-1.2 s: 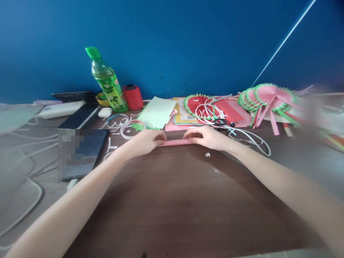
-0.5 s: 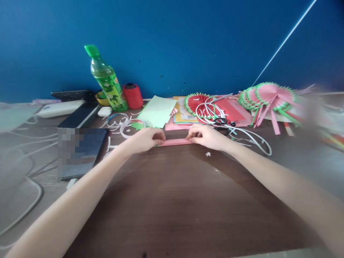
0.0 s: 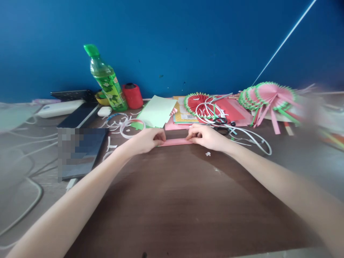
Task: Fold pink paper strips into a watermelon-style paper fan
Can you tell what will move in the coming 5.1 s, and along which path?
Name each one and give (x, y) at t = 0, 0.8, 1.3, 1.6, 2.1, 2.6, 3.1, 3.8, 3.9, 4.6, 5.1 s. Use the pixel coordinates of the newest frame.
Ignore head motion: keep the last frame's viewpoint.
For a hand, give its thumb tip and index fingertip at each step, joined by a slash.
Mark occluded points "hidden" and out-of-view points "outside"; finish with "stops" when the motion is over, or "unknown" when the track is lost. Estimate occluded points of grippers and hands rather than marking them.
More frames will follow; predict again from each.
left hand: (162, 143)/(163, 143) (162, 141)/(175, 141) (161, 142)/(176, 144) (162, 142)/(175, 145) (167, 145)/(170, 142) (166, 139)/(168, 140) (160, 141)/(164, 142) (155, 142)/(165, 140) (155, 142)/(170, 139) (157, 141)/(172, 141) (161, 145)/(167, 143)
right hand: (189, 140)/(188, 142) (192, 139)/(190, 140) (193, 140)/(181, 144) (192, 141)/(181, 145) (190, 139)/(183, 140) (189, 139)/(186, 139) (190, 140)/(188, 141) (196, 139)/(190, 142) (196, 139)/(191, 143) (195, 138)/(194, 146) (199, 142)/(192, 145)

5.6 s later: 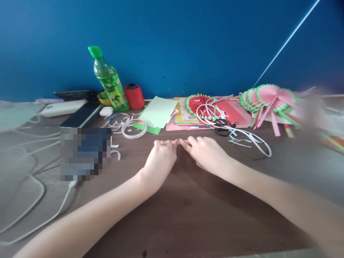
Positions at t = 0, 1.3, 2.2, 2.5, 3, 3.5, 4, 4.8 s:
pink pleated paper with green edges: (179, 143) (176, 136) (188, 112) (185, 109) (188, 103) (175, 124) stops
pink pleated paper with green edges: (175, 113) (175, 113) (175, 113) (175, 113) (175, 113) (172, 112) (188, 99) (175, 103)
white tape roll: (134, 129) (134, 129) (134, 129) (134, 129) (134, 129) (135, 129) (136, 129) (159, 125)
left hand: (168, 151)/(174, 141) (162, 138)/(163, 139) (158, 132)/(160, 126) (156, 130)/(157, 120) (136, 121)/(138, 115) (145, 127)/(151, 120) (143, 126)/(150, 119) (154, 117)/(157, 94)
right hand: (194, 151)/(182, 142) (192, 134)/(186, 134) (197, 121)/(196, 119) (196, 120)/(194, 117) (199, 116)/(196, 113) (176, 108)/(176, 112) (202, 86)/(200, 89) (177, 104)/(171, 102)

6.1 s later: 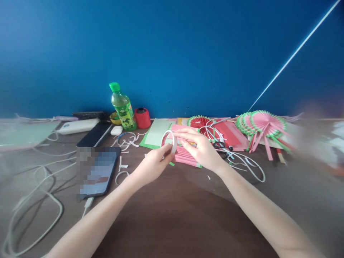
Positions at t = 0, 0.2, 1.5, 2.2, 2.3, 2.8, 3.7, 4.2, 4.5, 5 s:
white tape roll: (169, 143) (167, 143) (171, 141) (171, 141) (171, 141) (170, 145) (169, 155) (165, 156) (160, 154) (156, 151)
strip of white tape: hidden hidden hidden hidden hidden hidden (183, 139) (178, 145) stops
left hand: (174, 155)/(172, 160) (173, 154)/(167, 160) (175, 155)/(172, 162) (175, 155)/(172, 162) (176, 156)/(173, 162) (173, 154)/(173, 163) (167, 147)/(162, 159) (160, 151)/(157, 160) (162, 151)/(161, 158) (158, 147)/(161, 152)
right hand: (184, 141)/(171, 136) (184, 140)/(174, 135) (178, 146)/(180, 135) (178, 147)/(181, 138) (179, 146)/(182, 143) (184, 137)/(185, 135) (198, 128)/(202, 129) (192, 138)/(199, 129) (193, 137)/(194, 126) (194, 140)/(197, 130)

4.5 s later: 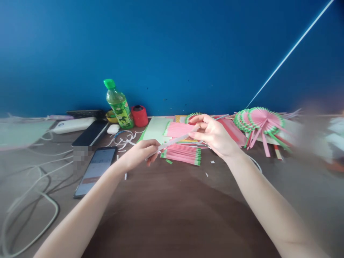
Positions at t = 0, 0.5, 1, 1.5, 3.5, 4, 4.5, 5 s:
pink pleated paper with green edges: (180, 130) (180, 130) (180, 130) (180, 130) (185, 136) (189, 139) (196, 148) (195, 145)
white tape roll: (155, 152) (151, 149) (135, 143) hidden (140, 144) stops
strip of white tape: (175, 140) (174, 141) (195, 151) (216, 99) hidden (188, 110) (188, 109) (182, 112)
left hand: (158, 148)/(158, 156) (154, 145)/(157, 150) (144, 136)/(147, 138) (154, 143)/(155, 140) (189, 139)/(196, 134) (196, 143)/(200, 146) (194, 144)/(192, 138) (184, 135)/(178, 132)
right hand: (189, 134)/(191, 123) (190, 137)/(193, 127) (207, 146)/(206, 141) (198, 132)/(196, 125) unknown

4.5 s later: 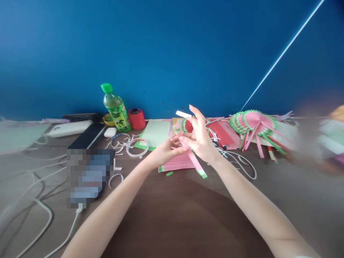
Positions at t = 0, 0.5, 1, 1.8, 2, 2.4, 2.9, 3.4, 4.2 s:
pink pleated paper with green edges: (189, 152) (188, 149) (180, 130) (181, 132) (180, 132) (181, 131) (182, 131) stops
strip of white tape: (183, 114) (177, 116) (182, 124) (184, 129) stops
left hand: (189, 147)/(188, 141) (179, 138)/(174, 136) (166, 134)/(163, 133) (170, 133)/(171, 132) (170, 133)/(171, 132) (170, 132)/(170, 132) (173, 133)/(173, 131) (169, 131)/(168, 130) (172, 133)/(171, 132)
right hand: (179, 137)/(190, 105) (177, 145)/(182, 109) (188, 129)/(202, 103) (190, 127)/(199, 109) (189, 128)/(200, 110) (189, 128)/(201, 111) (188, 129)/(201, 112) (193, 125)/(204, 115) (194, 124)/(205, 116)

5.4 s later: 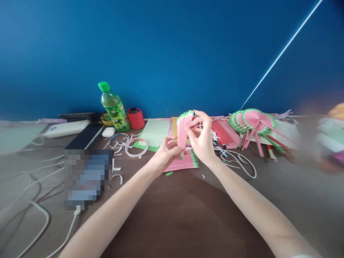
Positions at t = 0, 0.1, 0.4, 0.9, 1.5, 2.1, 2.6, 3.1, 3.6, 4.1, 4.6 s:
pink pleated paper with green edges: (183, 133) (180, 134) (182, 139) (183, 139) (185, 140) (185, 141) (185, 141) (185, 142) (187, 144) (182, 150) (175, 157)
strip of white tape: hidden hidden (182, 139) (183, 139) (185, 140) (185, 141) (185, 141) (185, 142) (187, 144) (182, 150) (181, 139)
left hand: (187, 147)/(177, 140) (185, 145)/(176, 140) (186, 149)/(184, 141) (187, 149)/(185, 136) (187, 150)/(187, 136) (187, 152)/(188, 137) (187, 153)/(186, 139) (187, 154)/(188, 147) (188, 158)/(190, 150) (185, 149)/(189, 148) (183, 143)/(182, 153)
right hand: (187, 129)/(193, 112) (186, 131)/(189, 114) (188, 130)/(186, 117) (190, 128)/(189, 117) (192, 127)/(192, 115) (190, 125)/(198, 113) (188, 125)/(192, 121) (190, 125)/(197, 114) (192, 124)/(199, 115) (186, 128)/(195, 122) (185, 126)/(184, 126)

